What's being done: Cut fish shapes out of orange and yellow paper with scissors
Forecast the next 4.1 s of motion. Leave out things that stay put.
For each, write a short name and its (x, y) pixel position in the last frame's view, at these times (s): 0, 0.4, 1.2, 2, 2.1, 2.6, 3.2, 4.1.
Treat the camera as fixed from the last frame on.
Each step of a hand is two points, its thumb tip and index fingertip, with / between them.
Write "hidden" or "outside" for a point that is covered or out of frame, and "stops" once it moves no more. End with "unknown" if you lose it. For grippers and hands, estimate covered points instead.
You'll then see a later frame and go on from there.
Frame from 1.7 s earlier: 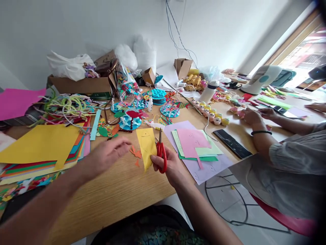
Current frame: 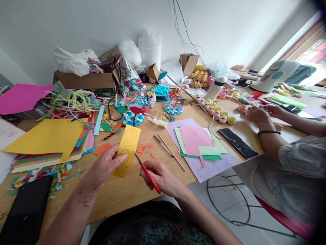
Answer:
red-handled scissors: (146, 171) (146, 172) (146, 175) (148, 175) (147, 175) (149, 177) (149, 179) (152, 171)
yellow paper strip with fish outlines: (126, 152) (128, 153) (126, 157) (126, 165) (126, 165) (129, 164) (132, 164) (131, 160)
left hand: (130, 154)/(132, 150) (131, 156)/(133, 152) (130, 158)/(133, 156) (133, 163)/(136, 161) (133, 163)/(136, 162) (135, 165)/(138, 163) (136, 170)/(140, 167) (117, 167)/(127, 159)
right hand: (140, 171)/(144, 179) (139, 170)/(144, 180) (138, 175)/(142, 184) (141, 174)/(144, 186) (141, 176)/(144, 186) (141, 178)/(144, 187) (142, 179)/(149, 189) (146, 169)/(146, 181)

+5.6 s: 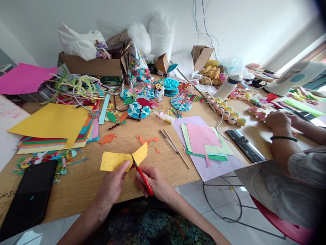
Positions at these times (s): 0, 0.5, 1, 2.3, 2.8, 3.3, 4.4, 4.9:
red-handled scissors: (141, 173) (158, 158) (158, 148) (152, 152) (157, 151) (167, 159) (158, 145) (167, 142)
yellow paper strip with fish outlines: (121, 160) (101, 164) (124, 154) (120, 163) (119, 165) (125, 164) (125, 144) (132, 146)
small yellow paper piece with fish outline: hidden (145, 154) (146, 153) (150, 163) stops
left hand: (131, 160)/(127, 156) (119, 159)/(120, 158) (138, 153)/(140, 149) (134, 163)/(137, 160) (134, 163)/(137, 158) (139, 163)/(144, 160) (138, 143)/(141, 143) (144, 140)/(148, 132)
right hand: (134, 172)/(140, 183) (150, 162)/(155, 163) (159, 154)/(158, 151) (158, 156)/(152, 151) (161, 156)/(157, 149) (171, 162)/(167, 158) (160, 149)/(160, 150) (157, 149)/(160, 145)

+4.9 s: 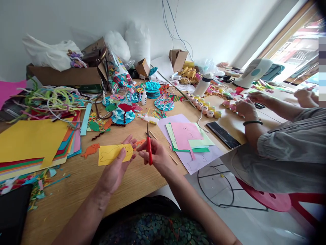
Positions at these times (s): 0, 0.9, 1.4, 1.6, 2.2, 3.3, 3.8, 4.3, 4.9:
red-handled scissors: (149, 144) (142, 143) (140, 144) (141, 143) (144, 139) (134, 167) stops
yellow paper strip with fish outlines: (115, 154) (112, 156) (121, 162) (121, 162) (118, 154) (104, 156) (106, 155) (106, 156) (108, 158)
left hand: (127, 146)/(131, 137) (128, 152)/(125, 152) (119, 153)/(123, 154) (128, 158)/(130, 157) (125, 162)/(127, 158) (120, 148)/(121, 154) (120, 148)/(122, 151) (121, 150)/(122, 152) (122, 150)/(122, 151)
right hand: (138, 152)/(143, 148) (128, 152)/(134, 145) (132, 158)/(136, 149) (132, 156)/(135, 148) (134, 147)/(138, 143) (128, 166)/(130, 174) stops

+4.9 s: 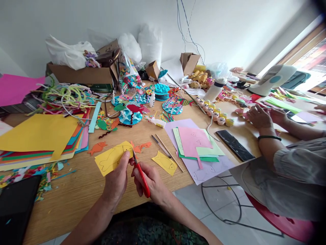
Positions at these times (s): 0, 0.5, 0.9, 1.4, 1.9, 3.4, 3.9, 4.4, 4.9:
red-handled scissors: (140, 171) (140, 171) (141, 171) (142, 171) (142, 172) (143, 175) stops
left hand: (128, 152)/(128, 153) (128, 151)/(128, 151) (129, 153)/(128, 151) (130, 153)/(130, 154) (130, 154)/(132, 156) (133, 156)/(135, 159) (133, 157)/(136, 159) (133, 158)/(136, 159) (134, 160)/(136, 161)
right hand: (131, 169)/(135, 179) (133, 169)/(136, 179) (133, 169)/(136, 179) (134, 168)/(136, 179) (134, 170)/(137, 180) (134, 173)/(137, 183) (135, 174)/(141, 184) (136, 175)/(141, 186) (134, 177)/(141, 187)

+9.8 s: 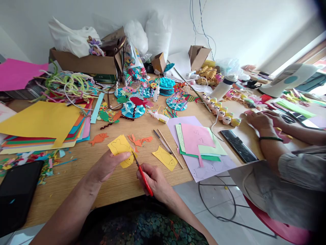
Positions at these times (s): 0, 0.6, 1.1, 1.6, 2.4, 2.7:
yellow paper strip with fish outlines: (121, 150) (123, 151) (123, 151) (127, 152) (129, 153) (130, 154)
left hand: (133, 153)/(133, 149) (134, 155)/(135, 150) (134, 152)/(134, 149) (136, 153)/(133, 153) (139, 153)/(137, 154) (140, 152)/(138, 155)
right hand: (135, 171)/(142, 181) (135, 171)/(143, 180) (135, 172)/(143, 181) (139, 169)/(136, 180) stops

